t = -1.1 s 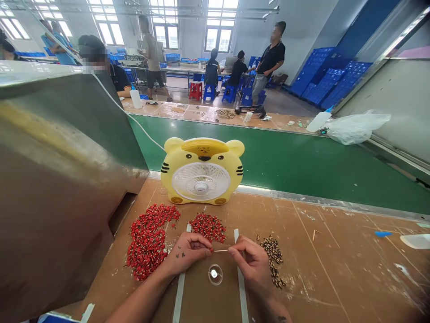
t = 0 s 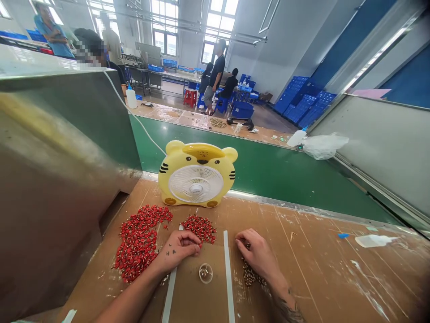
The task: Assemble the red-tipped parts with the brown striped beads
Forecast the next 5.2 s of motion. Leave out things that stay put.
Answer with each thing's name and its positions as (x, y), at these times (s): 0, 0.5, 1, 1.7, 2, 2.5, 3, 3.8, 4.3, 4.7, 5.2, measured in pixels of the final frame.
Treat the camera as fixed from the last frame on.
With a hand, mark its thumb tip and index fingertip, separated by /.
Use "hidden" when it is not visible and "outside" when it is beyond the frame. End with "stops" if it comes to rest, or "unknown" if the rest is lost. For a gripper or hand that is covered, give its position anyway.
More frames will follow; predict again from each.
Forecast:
wooden toothpick: (206, 272) (206, 272) (206, 272) (206, 272) (206, 272) (206, 268) (207, 275) (205, 270) (211, 262) (210, 252) (209, 252)
red-tipped part: hidden hidden hidden hidden hidden hidden (184, 235) (196, 245) (201, 249) stops
left hand: (202, 249)/(200, 245) (203, 248)/(201, 245) (203, 249)/(204, 249) (204, 246)/(203, 244) (191, 225)/(196, 223) (164, 229)/(169, 232) (184, 232)/(184, 230) (197, 245)/(196, 241) (203, 252)/(201, 248) stops
right hand: (238, 240)/(237, 244) (208, 247)/(206, 248) (205, 247)/(205, 250) (204, 245)/(202, 249) (218, 241)/(214, 238) (208, 262)/(208, 268) (207, 271)/(206, 274) (208, 266)/(209, 273) (219, 258)/(219, 266) (218, 250)/(217, 257) (217, 249)/(218, 258)

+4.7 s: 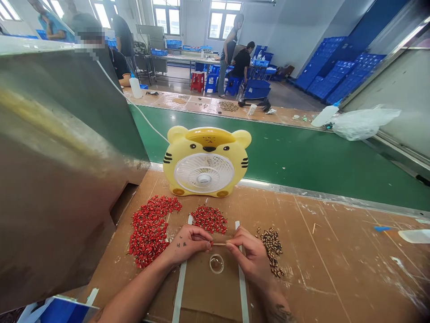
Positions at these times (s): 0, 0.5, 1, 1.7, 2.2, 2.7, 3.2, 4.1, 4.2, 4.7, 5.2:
wooden toothpick: (220, 244) (219, 243) (218, 262) (214, 262) (214, 262) (214, 262) (214, 262) (214, 262) (214, 262) (214, 262) hidden
red-tipped part: (212, 243) (211, 243) (210, 241) (207, 235) (208, 231) (206, 232) (205, 233) (207, 227) hidden hidden hidden
left hand: (214, 247)/(214, 243) (213, 245)/(212, 242) (212, 243)/(210, 240) (208, 237)/(207, 234) (207, 234)/(206, 231) (207, 234)/(207, 234) (205, 232)/(207, 232) (205, 227)/(208, 227) (202, 220)/(208, 219) (165, 215)/(172, 214) (177, 212)/(180, 215)
right hand: (229, 243)/(228, 250) (228, 242)/(229, 250) (223, 256)/(233, 262) (253, 235)/(250, 239) (213, 229)/(212, 229) (210, 232)/(209, 233) (209, 231)/(209, 233) (211, 228)/(208, 227) (220, 224)/(216, 221) (216, 252)/(213, 253) (214, 258)/(211, 258)

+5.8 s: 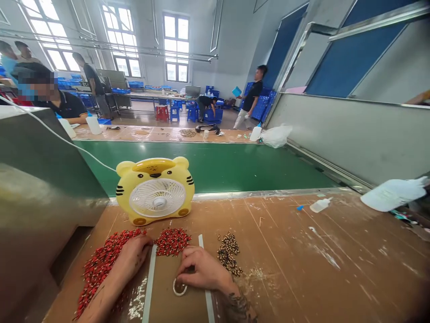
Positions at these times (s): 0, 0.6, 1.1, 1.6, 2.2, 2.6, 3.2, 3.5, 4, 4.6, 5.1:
wooden toothpick: hidden hidden (181, 285) (181, 286) (185, 260) (185, 258) (186, 284) stops
brown striped bead: hidden hidden hidden hidden hidden hidden hidden hidden (211, 240) (175, 254) (172, 257)
right hand: (178, 284)/(178, 281) (175, 286)/(181, 278) (179, 285)/(187, 287) (181, 280)/(187, 291) (191, 255)/(191, 263) (190, 252)/(191, 261) (195, 249)/(198, 255) (222, 235)/(217, 239) (210, 240)/(208, 243) (176, 252)/(176, 255) (173, 256)/(171, 259)

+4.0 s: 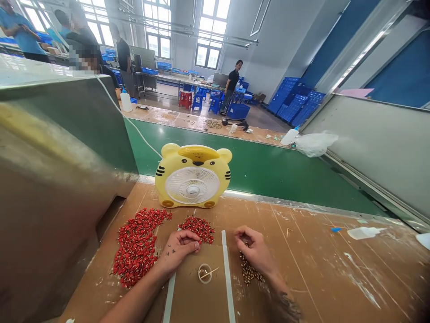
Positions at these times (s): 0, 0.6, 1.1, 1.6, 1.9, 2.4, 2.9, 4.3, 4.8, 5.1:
brown striped bead: (236, 237) (204, 242) (201, 245) hidden hidden hidden hidden hidden hidden hidden
red-tipped part: hidden hidden hidden hidden hidden hidden hidden (192, 243) (195, 253) (198, 252)
left hand: (201, 244)/(199, 241) (202, 245)/(200, 243) (202, 246)/(198, 246) (201, 237)/(200, 237) (179, 221)/(183, 220) (159, 223)/(165, 224) (171, 221)/(174, 227) (190, 244)/(191, 245) (197, 257)/(192, 253) (197, 255)/(197, 252)
right hand: (237, 237)/(233, 239) (206, 241)/(204, 243) (203, 244)/(200, 246) (211, 241)/(207, 237) (219, 252)/(217, 254) (215, 267)/(214, 274) (209, 270)/(211, 280) (207, 268)/(210, 275) stops

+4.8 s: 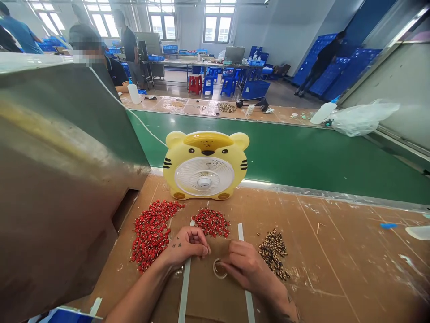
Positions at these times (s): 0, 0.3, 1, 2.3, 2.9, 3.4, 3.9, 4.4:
wooden toothpick: (218, 266) (218, 269) (229, 259) (221, 268) stops
red-tipped part: (208, 249) (211, 249) (211, 241) (210, 238) (207, 237) stops
brown striped bead: hidden hidden hidden hidden (249, 231) (210, 239) (209, 242) (207, 241)
left hand: (210, 253)/(204, 249) (210, 252)/(210, 248) (211, 243)/(210, 238) (210, 239)/(209, 236) (208, 239)/(207, 234) (210, 242)/(208, 237) stops
right hand: (221, 263)/(225, 271) (221, 264)/(224, 271) (236, 256)/(236, 263) (257, 234)/(253, 236) (252, 232)/(250, 234) (210, 240)/(212, 239) (207, 242)/(210, 240) (208, 243)/(206, 242)

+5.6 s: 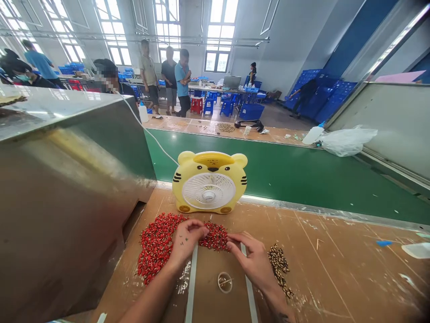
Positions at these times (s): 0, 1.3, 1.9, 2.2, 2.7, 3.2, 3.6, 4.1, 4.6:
assembled red-tipped bead: hidden hidden hidden (232, 227) (232, 204) (230, 202) (230, 202) (231, 231) hidden
left hand: (208, 229)/(206, 228) (207, 229)/(211, 222) (204, 230)/(209, 223) (204, 231)/(210, 224) (204, 231)/(210, 224) (204, 232)/(210, 226) (204, 232)/(210, 226) (204, 233)/(210, 225) (201, 225)/(203, 211)
right hand: (227, 243)/(223, 241) (234, 238)/(228, 239) (235, 239)/(229, 239) (233, 230)/(230, 230) (233, 205)/(234, 205) (231, 204)/(230, 204) (231, 205)/(231, 205) (233, 232)/(230, 235) (233, 235)/(229, 240)

